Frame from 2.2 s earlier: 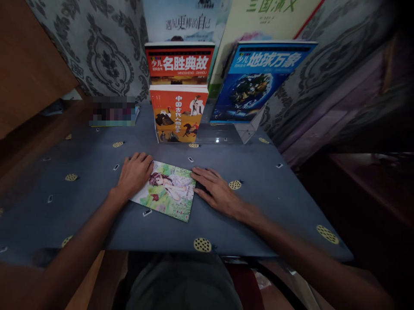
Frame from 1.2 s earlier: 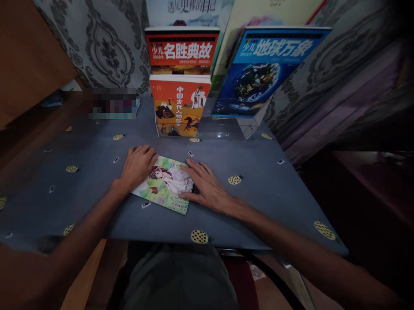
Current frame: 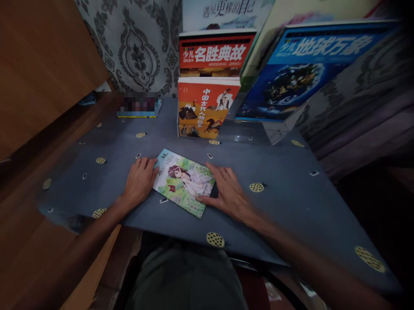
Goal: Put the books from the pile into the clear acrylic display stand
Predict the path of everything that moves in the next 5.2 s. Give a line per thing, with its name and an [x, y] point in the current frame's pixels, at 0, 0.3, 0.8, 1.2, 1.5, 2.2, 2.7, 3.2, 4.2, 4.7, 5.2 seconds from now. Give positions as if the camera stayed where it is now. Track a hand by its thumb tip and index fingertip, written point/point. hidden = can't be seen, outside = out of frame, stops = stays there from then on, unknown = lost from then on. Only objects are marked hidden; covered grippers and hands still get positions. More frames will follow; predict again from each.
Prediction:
left hand: [158, 167]/[158, 161] [167, 156]/[166, 152] [171, 149]/[172, 150] [175, 154]/[173, 151] [193, 172]/[194, 166] [211, 214]/[210, 190] [204, 214]/[215, 204] [174, 188]/[179, 178] [170, 166]/[172, 156] [163, 160]/[161, 149] [156, 166]/[155, 162]
right hand: [195, 195]/[203, 162] [201, 201]/[201, 183] [190, 165]/[188, 150] [192, 154]/[190, 147] [192, 153]/[190, 147] [193, 155]/[193, 149] [195, 163]/[193, 150] [198, 228]/[197, 188] [202, 205]/[199, 185] [192, 190]/[193, 172] [193, 189]/[193, 171]

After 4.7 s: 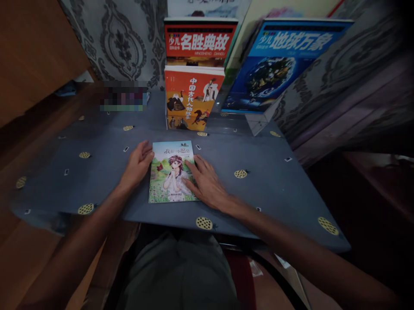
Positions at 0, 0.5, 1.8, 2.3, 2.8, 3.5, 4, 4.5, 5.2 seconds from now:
green paperback with illustrated girl on cover: [173, 171] [173, 171] [193, 161] [192, 160] [190, 166] [190, 169] [187, 172] stops
left hand: [153, 151]/[151, 140] [145, 156]/[144, 153] [167, 141]/[177, 145] [174, 137]/[175, 142] [179, 153]/[174, 142] [195, 164]/[207, 154] [197, 160]/[210, 162] [185, 145]/[196, 138] [174, 151]/[171, 141]
right hand: [182, 179]/[183, 162] [183, 178]/[183, 162] [209, 160]/[196, 157] [215, 149]/[197, 152] [208, 155]/[196, 160] [203, 164]/[194, 157] [202, 195]/[201, 185] [203, 193]/[202, 183] [190, 146]/[185, 142]

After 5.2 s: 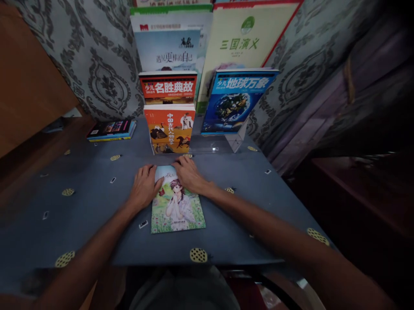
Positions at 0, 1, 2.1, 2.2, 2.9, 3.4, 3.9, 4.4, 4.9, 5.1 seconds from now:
green paperback with illustrated girl on cover: [176, 197] [177, 197] [176, 196] [176, 196] [176, 193] [176, 190] [175, 191] [175, 194] [178, 188] [179, 193]
left hand: [161, 177]/[158, 166] [200, 242]/[212, 243] [156, 190]/[165, 183] [154, 188]/[161, 180] [162, 187]/[165, 173] [158, 187]/[162, 175] [158, 181]/[159, 169] [159, 166]/[162, 164] [160, 172]/[162, 165] [160, 171]/[164, 164]
right hand: [177, 170]/[171, 166] [188, 173]/[185, 163] [184, 228]/[177, 206] [190, 228]/[184, 204] [186, 212]/[182, 194] [183, 173]/[182, 164] [184, 174]/[181, 165] [186, 175]/[182, 166] [191, 181]/[184, 170] [188, 180]/[183, 167]

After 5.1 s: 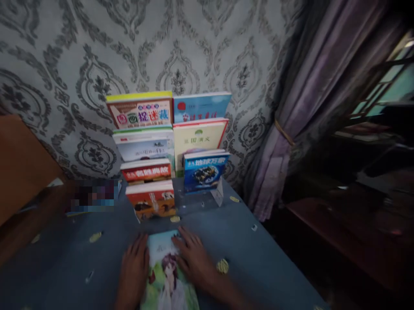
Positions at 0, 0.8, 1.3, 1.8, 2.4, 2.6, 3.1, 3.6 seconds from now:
green paperback with illustrated girl on cover: [168, 272] [165, 278] [166, 274] [167, 277] [178, 258] [187, 266] [185, 259] [193, 242]
left hand: [145, 244]/[150, 231] [159, 276]/[157, 253] [162, 280]/[157, 254] [150, 257]/[149, 251] [146, 247]/[158, 237] [156, 258]/[163, 257] [168, 277]/[165, 261] [174, 258]/[170, 257]
right hand: [176, 252]/[170, 234] outside/[173, 290] [169, 282]/[166, 256] [169, 265]/[170, 241] [191, 254]/[193, 244] [203, 265]/[203, 260] [211, 262]/[211, 270] [218, 250]/[213, 251]

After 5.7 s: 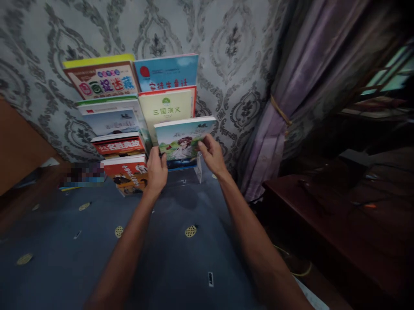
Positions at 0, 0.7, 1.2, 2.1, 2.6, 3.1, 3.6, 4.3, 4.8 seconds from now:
green paperback with illustrated girl on cover: [183, 143] [180, 142] [177, 143] [181, 145] [179, 146] [180, 148] stops
left hand: [166, 153]/[166, 155] [162, 155]/[164, 154] [163, 155]/[165, 153] [168, 137]/[179, 119] [165, 143]/[173, 122] [164, 144]/[176, 124] [160, 144]/[168, 121] [163, 147]/[166, 124] unknown

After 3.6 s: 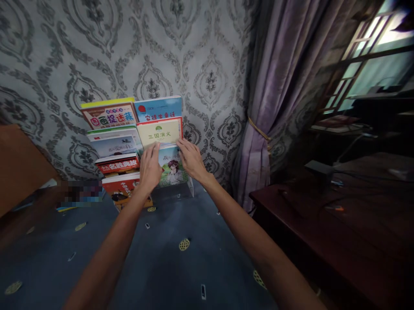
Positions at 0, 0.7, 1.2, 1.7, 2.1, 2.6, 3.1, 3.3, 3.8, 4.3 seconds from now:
right hand: [180, 153]/[172, 143] [179, 155]/[171, 143] [180, 152]/[179, 142] [180, 152]/[178, 142] [174, 156]/[170, 145] [144, 249]/[138, 236] [105, 282]/[102, 267] [109, 278]/[104, 265] stops

